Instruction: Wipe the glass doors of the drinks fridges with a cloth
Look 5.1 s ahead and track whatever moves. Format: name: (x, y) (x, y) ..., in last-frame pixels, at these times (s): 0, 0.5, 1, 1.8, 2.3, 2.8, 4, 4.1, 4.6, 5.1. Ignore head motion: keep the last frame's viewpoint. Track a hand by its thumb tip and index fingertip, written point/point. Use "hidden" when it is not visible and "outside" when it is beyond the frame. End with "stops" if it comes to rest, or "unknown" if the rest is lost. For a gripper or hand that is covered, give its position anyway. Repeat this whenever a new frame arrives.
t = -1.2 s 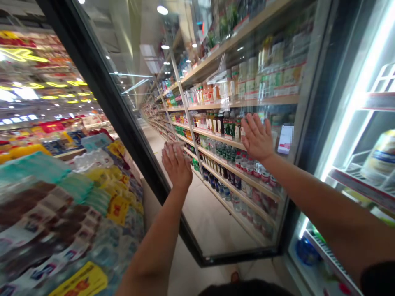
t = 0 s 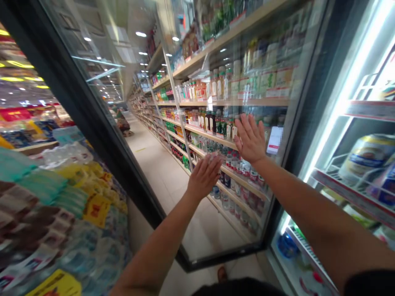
small pale cloth: (214, 160) (219, 158) (233, 137) (239, 155) (239, 147) (235, 138) (261, 166) (261, 159) (204, 153) (208, 153)
black-framed glass fridge door: (197, 127) (202, 129) (208, 127) (214, 124) (210, 122) (209, 120) (210, 129) (209, 130) (203, 127) (188, 119)
left hand: (217, 171)/(219, 156) (223, 171)/(224, 155) (241, 164)/(238, 140) (170, 167)/(162, 154) (171, 166)/(163, 152) (171, 164)/(164, 151) (171, 159)/(165, 148) (171, 159)/(165, 147) (174, 156)/(169, 145) (177, 152)/(170, 141)
right hand: (236, 137)/(236, 120) (239, 137)/(237, 120) (230, 154)/(225, 140) (232, 165)/(230, 153) (231, 160)/(228, 148) (227, 152)/(224, 138) (253, 167)/(265, 156) (252, 160)/(266, 150) (203, 157)/(199, 145) (207, 157)/(205, 145)

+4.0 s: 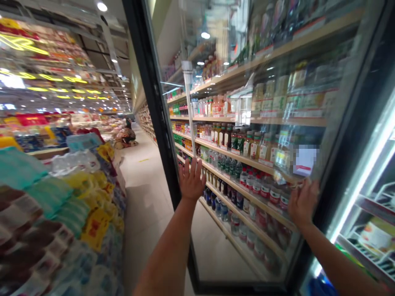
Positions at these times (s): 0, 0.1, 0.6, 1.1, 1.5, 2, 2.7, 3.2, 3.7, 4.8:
small pale cloth: (306, 187) (306, 179) (241, 169) (242, 169) (228, 170) (226, 166) (239, 157) (249, 169) (292, 180) (236, 156)
black-framed glass fridge door: (250, 144) (251, 145) (241, 142) (222, 133) (220, 131) (224, 132) stops
left hand: (205, 174)/(201, 161) (204, 173)/(201, 160) (204, 170)/(201, 158) (206, 166)/(201, 153) stops
right hand: (295, 188)/(309, 176) (294, 179)/(311, 169) (237, 173)/(237, 160) (239, 174)/(239, 160) (230, 174)/(226, 162) (227, 171)/(221, 160) (236, 166)/(234, 154) (244, 176)/(242, 165) (286, 175)/(306, 168) (235, 165)/(232, 152)

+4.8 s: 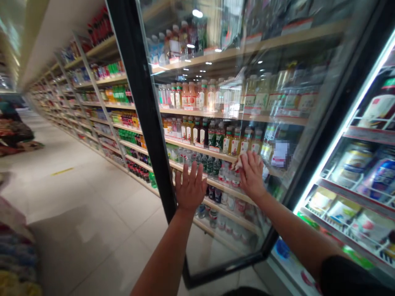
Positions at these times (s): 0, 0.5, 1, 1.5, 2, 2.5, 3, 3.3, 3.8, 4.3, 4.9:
small pale cloth: (245, 162) (244, 160) (243, 156) (241, 163) (235, 173) (227, 179) (214, 191) (233, 164) (239, 161) (238, 167) (240, 180)
right hand: (241, 172)/(242, 159) (239, 171)/(241, 158) (237, 170)/(238, 158) (237, 173)/(237, 160) (236, 183)/(227, 175) (229, 186)/(220, 179) (218, 195)/(207, 189) (228, 175)/(224, 163) (235, 172)/(234, 161) (238, 178)/(231, 170) (243, 182)/(234, 176)

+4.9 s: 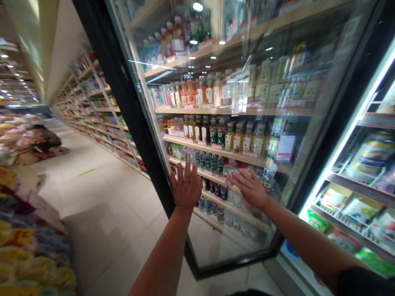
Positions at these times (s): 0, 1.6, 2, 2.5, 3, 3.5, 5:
small pale cloth: (239, 178) (301, 154) (299, 170) (287, 171) (279, 166) (283, 152) (258, 160)
black-framed glass fridge door: (227, 130) (223, 128) (224, 129) (223, 126) (224, 124) (223, 140) (226, 136)
right hand: (243, 180)/(232, 174) (286, 158)/(296, 147) (276, 163)/(281, 152) (279, 176)/(287, 163) (272, 172)/(280, 159) (278, 162)/(289, 146) (251, 171)/(253, 154)

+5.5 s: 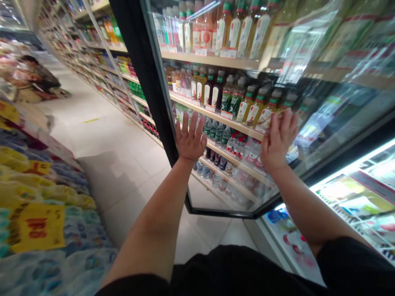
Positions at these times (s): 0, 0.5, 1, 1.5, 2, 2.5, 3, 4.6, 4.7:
small pale cloth: (278, 124) (289, 123) (266, 144) (265, 147) (264, 150) (264, 150) (266, 149) hidden hidden
black-framed glass fridge door: (244, 89) (256, 89) (260, 95) (257, 96) (267, 98) (267, 97) (258, 100) (215, 143) (215, 148)
left hand: (206, 135)/(203, 118) (205, 135)/(201, 118) (203, 135)/(198, 117) (204, 135)/(196, 119) (202, 138)/(196, 121) (200, 138)/(194, 121) (205, 136)/(194, 118) (201, 190)/(200, 185) (202, 189)/(200, 184)
right hand: (265, 137)/(273, 116) (275, 137)/(288, 118) (260, 153)/(259, 142) (264, 155)/(261, 146) (264, 158)/(260, 150) (266, 159)/(255, 151) (263, 158)/(259, 148) unknown

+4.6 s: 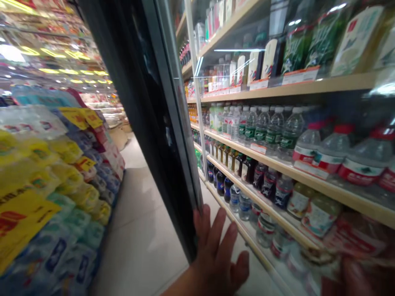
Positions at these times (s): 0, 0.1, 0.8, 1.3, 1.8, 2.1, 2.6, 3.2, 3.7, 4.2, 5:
small pale cloth: hidden hidden (370, 264) (291, 260) (348, 293) outside hidden hidden hidden outside (219, 274)
black-framed glass fridge door: (284, 107) (287, 113) hidden hidden hidden outside (374, 85) (359, 92) (363, 79) hidden outside
left hand: (238, 250)/(235, 231) (240, 248)/(236, 229) outside/(251, 250) outside outside outside outside (255, 295)/outside outside unknown

